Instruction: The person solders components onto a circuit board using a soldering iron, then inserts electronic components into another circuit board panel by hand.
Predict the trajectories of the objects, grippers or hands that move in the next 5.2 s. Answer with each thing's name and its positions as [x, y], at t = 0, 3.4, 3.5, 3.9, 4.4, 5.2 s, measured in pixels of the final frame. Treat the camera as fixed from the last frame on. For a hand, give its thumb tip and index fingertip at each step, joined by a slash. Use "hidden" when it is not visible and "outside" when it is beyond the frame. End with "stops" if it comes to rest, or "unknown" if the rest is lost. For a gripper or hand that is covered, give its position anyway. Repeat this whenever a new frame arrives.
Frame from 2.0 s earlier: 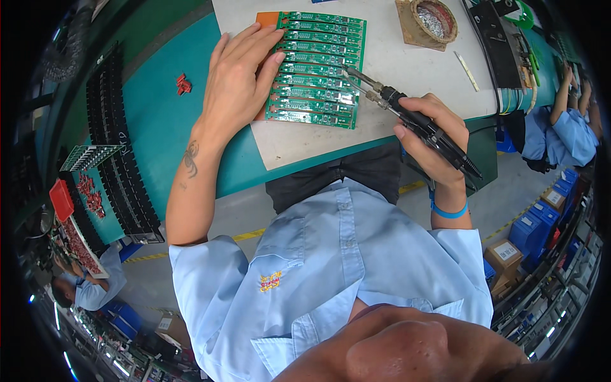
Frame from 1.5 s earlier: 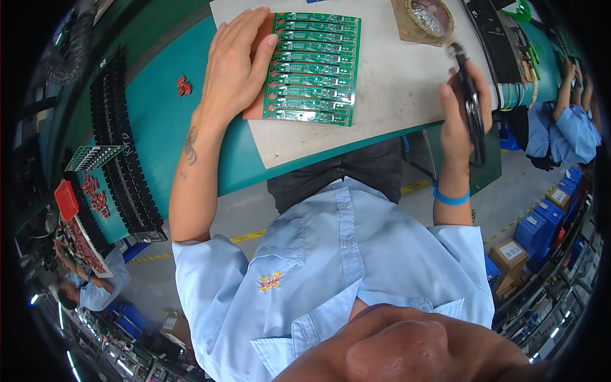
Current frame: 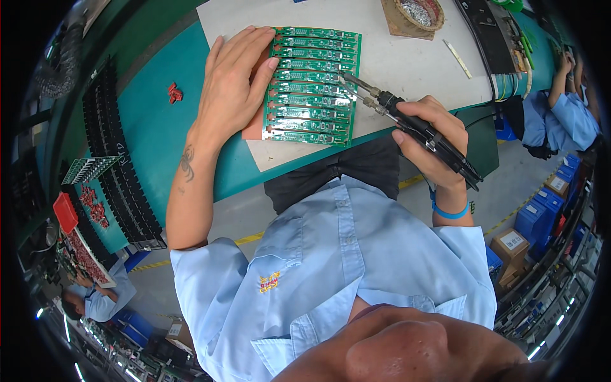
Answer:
black soldering iron: [416, 127] [429, 97] [427, 96] [424, 90] [423, 91] [460, 73]
right hand: [396, 136]/[396, 106] [405, 105]/[408, 73] [403, 104]/[406, 73] [401, 99]/[401, 68] [400, 101]/[400, 70] [431, 67]/[452, 47]

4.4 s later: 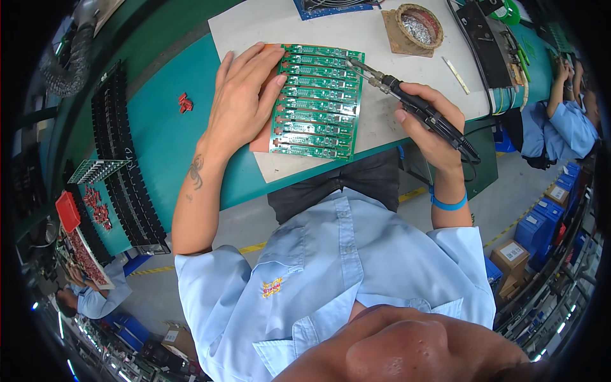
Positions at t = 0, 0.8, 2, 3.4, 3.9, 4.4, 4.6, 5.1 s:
black soldering iron: [420, 108] [454, 88] [446, 89] [435, 35] stops
green circuit board panel: [317, 100] [319, 98] outside outside outside outside outside hidden
green circuit board panel: [97, 171] [97, 171] [97, 171] [83, 161] [182, 171] [198, 170] stops
left hand: [283, 79]/[283, 55] [288, 77]/[271, 71] outside [67, 167]/[67, 152] [159, 180]/[159, 170] [115, 198]/[101, 198] [109, 198]/[99, 207] [99, 194]/[99, 197]
right hand: [399, 117]/[399, 88] [429, 84]/[449, 64] [430, 84]/[447, 65] [275, 112]/[268, 100] [213, 89]/[209, 68] [213, 85]/[210, 67] [214, 89]/[209, 72] [210, 91]/[203, 75]

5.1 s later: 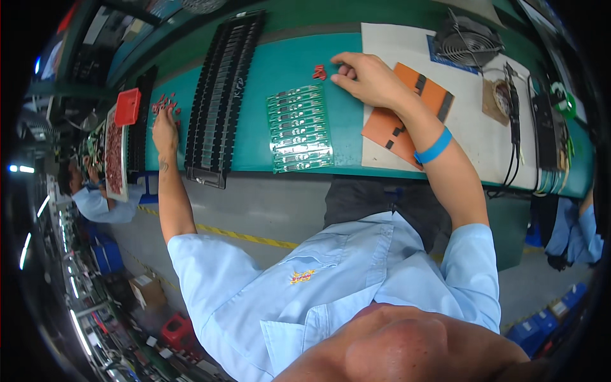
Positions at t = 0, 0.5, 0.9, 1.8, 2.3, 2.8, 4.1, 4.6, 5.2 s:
green circuit board panel: [300, 128] [300, 128] [300, 128] [301, 131] [301, 130] [280, 145] [401, 139] stops
left hand: [171, 110]/[168, 113] [274, 49]/[268, 48] [348, 50]/[343, 53] [288, 120]/[259, 96] [296, 115]/[268, 96] [254, 124]/[254, 115] [380, 152]/[388, 141] [381, 153]/[387, 140] [381, 151]/[388, 135]
right hand: [340, 76]/[338, 62] [341, 76]/[337, 61] [354, 67]/[347, 50] [358, 92]/[362, 85] [355, 77]/[360, 74] [348, 71]/[344, 63] [385, 141]/[384, 134] stops

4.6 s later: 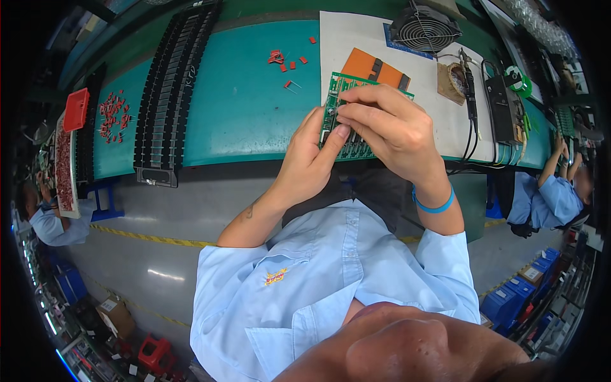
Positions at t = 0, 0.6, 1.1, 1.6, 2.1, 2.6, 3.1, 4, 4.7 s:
green circuit board panel: [361, 117] [361, 117] [363, 116] [359, 122] [355, 128] [352, 138] [357, 149] stops
small red capacitor: [341, 103] [341, 103] [343, 103] [341, 101] [333, 109] [329, 113] [327, 118] [317, 121] [321, 122]
right hand: [351, 120]/[345, 112] [350, 120]/[343, 110] [351, 120]/[344, 111] [349, 118]/[342, 109] [337, 110]/[331, 90] [330, 122]/[323, 99] [332, 109]/[325, 97] [332, 125]/[320, 117] [336, 125]/[326, 117]

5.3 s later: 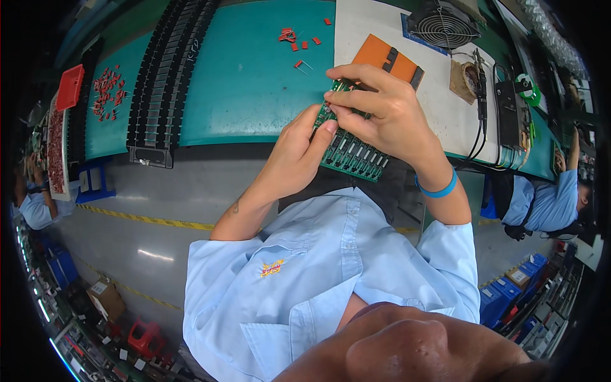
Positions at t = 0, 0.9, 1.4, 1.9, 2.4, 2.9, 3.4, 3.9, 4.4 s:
green circuit board panel: [357, 134] [308, 142] [320, 130] [333, 124] [334, 124] [337, 123] [347, 132] [347, 135] [343, 138]
small red capacitor: [328, 104] [263, 113] [276, 107] [301, 106] [304, 105] [311, 105] [313, 106] [307, 107] [301, 108]
small red capacitor: [298, 64] [317, 73] [329, 78] [327, 112] [329, 111] [328, 113] [324, 111] [319, 113] [314, 117]
left hand: [328, 127]/[335, 124] [263, 135]/[279, 119] [280, 129]/[294, 114] [303, 129]/[312, 121] [306, 129]/[313, 123] [311, 130]/[316, 127] [312, 127]/[322, 126] [303, 120]/[313, 125] [295, 114]/[304, 124]
right hand: [342, 109]/[331, 97] [320, 75]/[315, 67] [330, 90]/[324, 74] [329, 121]/[325, 104] [330, 120]/[327, 104] [330, 122]/[327, 107] [333, 104]/[337, 78] [329, 106]/[336, 88] [323, 114]/[333, 98]

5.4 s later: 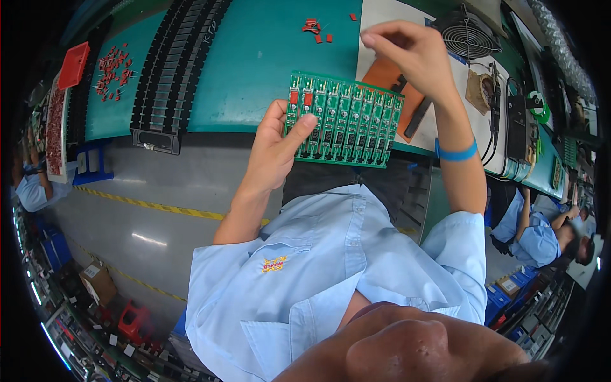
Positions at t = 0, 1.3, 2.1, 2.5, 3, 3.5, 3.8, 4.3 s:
green circuit board panel: [342, 119] [356, 118] [351, 120] [327, 124] [332, 117] [348, 111] stops
small red capacitor: [294, 97] [318, 99] [315, 99] [274, 107] [279, 98] [296, 90] [303, 93] [306, 94]
small red capacitor: [307, 98] [333, 102] [329, 101] [288, 107] [292, 98] [312, 91] [318, 94] [321, 94]
small red capacitor: hidden [349, 109] [317, 107] [302, 106] [306, 98] [325, 91] [332, 94] [335, 95]
small red capacitor: [353, 16] [353, 16] [353, 16] [353, 16] [359, 17] [369, 94] [361, 103] [357, 106]
left hand: [308, 111]/[309, 109] [334, 123]/[326, 112] [331, 124]/[323, 114] [295, 125]/[291, 117] [299, 117]/[295, 109] [319, 110]/[312, 101] [324, 114]/[316, 105] [327, 116]/[318, 107]
right hand: [365, 45]/[363, 40] [356, 117]/[354, 105] [346, 106]/[344, 94] [365, 21]/[366, 17] [360, 27]/[359, 21] [374, 106]/[369, 90] [366, 113]/[362, 99] [360, 112]/[359, 103]

